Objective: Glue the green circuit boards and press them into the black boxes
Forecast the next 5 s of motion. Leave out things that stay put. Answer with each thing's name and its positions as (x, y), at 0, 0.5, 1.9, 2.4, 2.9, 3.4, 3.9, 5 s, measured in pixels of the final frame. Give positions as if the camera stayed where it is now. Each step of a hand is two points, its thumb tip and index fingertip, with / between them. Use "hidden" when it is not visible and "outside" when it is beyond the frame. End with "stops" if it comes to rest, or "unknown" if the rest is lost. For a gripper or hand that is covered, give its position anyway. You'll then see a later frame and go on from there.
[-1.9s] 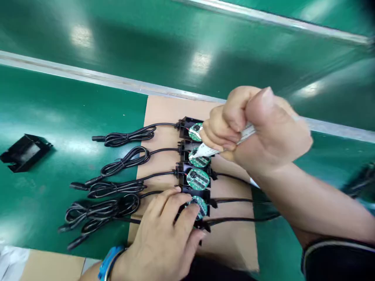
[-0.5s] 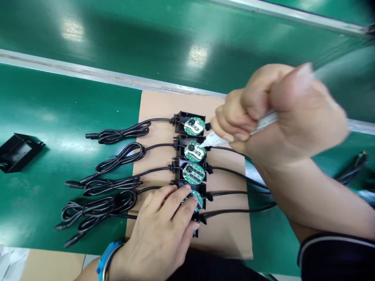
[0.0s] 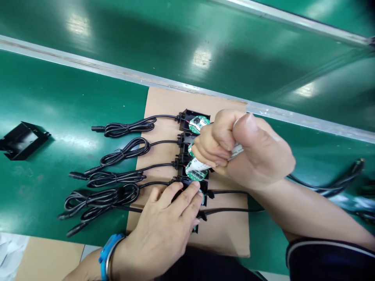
white glue tube: (214, 158) (233, 169) (251, 222) (237, 232) (253, 239) (251, 223) outside outside
left hand: (194, 215)/(203, 194) (195, 214)/(202, 193) (189, 240)/(203, 233) (186, 235)/(197, 226) (184, 235)/(197, 228) (182, 243)/(188, 232) (183, 234)/(180, 211) (182, 232)/(180, 209)
right hand: (244, 119)/(231, 154) (280, 127)/(261, 168) unknown

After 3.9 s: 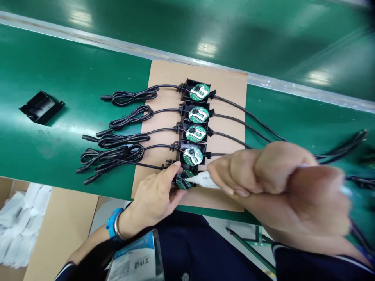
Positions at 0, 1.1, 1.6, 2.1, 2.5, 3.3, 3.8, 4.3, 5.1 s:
white glue tube: (229, 180) (223, 187) (217, 181) (275, 241) (263, 220) outside (305, 164) (329, 142) (366, 109)
left hand: (181, 188)/(178, 163) (180, 187)/(179, 160) (180, 186)/(177, 159) (183, 207)/(190, 197) (220, 248)/(220, 247) (242, 249)/(243, 229) (320, 233)/(306, 186) (154, 178)/(163, 167) (167, 176)/(165, 169)

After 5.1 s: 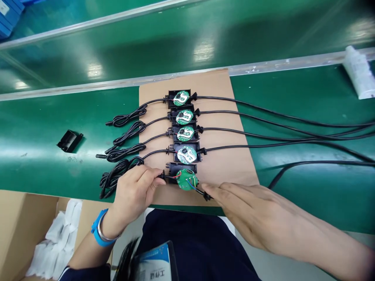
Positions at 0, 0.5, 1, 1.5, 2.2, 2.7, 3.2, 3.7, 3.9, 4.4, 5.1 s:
round green circuit board with cables: (187, 180) (182, 172) (181, 172) (180, 172) (182, 171) (184, 172) (184, 171) (183, 173) (183, 171) (182, 171) (179, 176)
left hand: (163, 177)/(162, 172) (168, 171)/(168, 166) (168, 170)/(168, 170) (167, 164)/(165, 166) (166, 176)/(175, 167) (176, 182)/(183, 182) (174, 182)/(192, 177) (176, 185)/(194, 174) (177, 185)/(195, 173) (159, 173)/(163, 168) (158, 156)/(166, 148)
right hand: (226, 202)/(200, 190) (200, 187)/(187, 178) (194, 185)/(182, 171) (193, 185)/(182, 171) (194, 184)/(185, 174) (206, 185)/(205, 191) (205, 176)/(208, 187) (204, 175)/(201, 179) (205, 173)/(197, 175) (187, 189)/(182, 174) (208, 161)/(201, 154)

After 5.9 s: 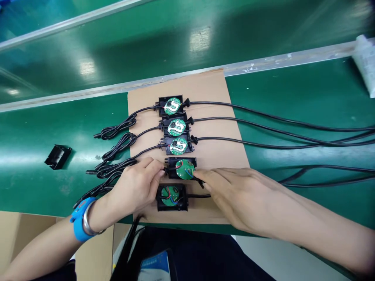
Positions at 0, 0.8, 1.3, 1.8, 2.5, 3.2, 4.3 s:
left hand: (159, 171)/(161, 173) (164, 169)/(168, 169) (157, 178)/(164, 178) (154, 178)/(166, 172) (159, 176)/(160, 176) (179, 184)/(186, 179) (180, 183)/(191, 167)
right hand: (215, 187)/(200, 184) (194, 177)/(183, 168) (194, 181)/(185, 173) (193, 182)/(185, 173) (192, 184)/(184, 174) (208, 182)/(209, 187) (203, 169)/(211, 178)

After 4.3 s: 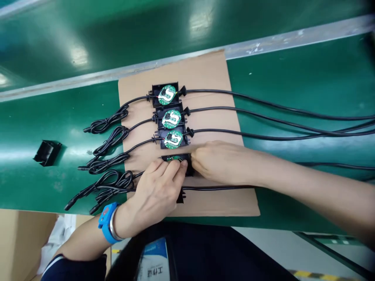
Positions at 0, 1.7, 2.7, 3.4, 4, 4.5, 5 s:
black plastic box: (173, 137) (170, 138) (173, 143) (174, 143) stops
left hand: (174, 178)/(185, 160) (148, 144)/(148, 149) (152, 149)/(152, 152) (155, 160)/(164, 140) (166, 156)/(175, 153) (168, 159)/(177, 153) (170, 160)/(180, 150)
right hand: (198, 162)/(206, 171) (195, 140)/(184, 143) (184, 152)/(178, 147) (184, 155)/(178, 148) (199, 153)/(198, 151) (197, 142)/(198, 148) unknown

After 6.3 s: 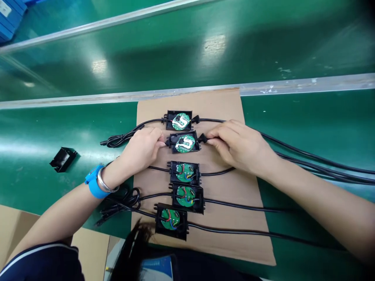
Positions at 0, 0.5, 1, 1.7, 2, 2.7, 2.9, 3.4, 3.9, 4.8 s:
round green circuit board with cables: (185, 144) (186, 143) (185, 142) (181, 139) (183, 147) (182, 150) (183, 150) stops
black plastic box: (183, 142) (184, 143) (185, 141) (184, 139) (184, 147) (183, 150) stops
left hand: (161, 143)/(162, 144) (162, 144)/(160, 152) (165, 141)/(165, 145) (164, 140)/(166, 142) (167, 146)/(169, 147) (165, 158)/(167, 159) (161, 159)/(174, 148) (174, 155)/(180, 152) (174, 158)/(177, 163) (179, 158)/(194, 151)
right hand: (210, 138)/(206, 141) (224, 143)/(216, 148) (204, 142)/(200, 143) (193, 148)/(186, 143) (194, 156)/(183, 150) (193, 161)/(186, 157) (195, 161)/(188, 157) (204, 164)/(192, 156) (201, 158)/(202, 165) (203, 151)/(201, 152)

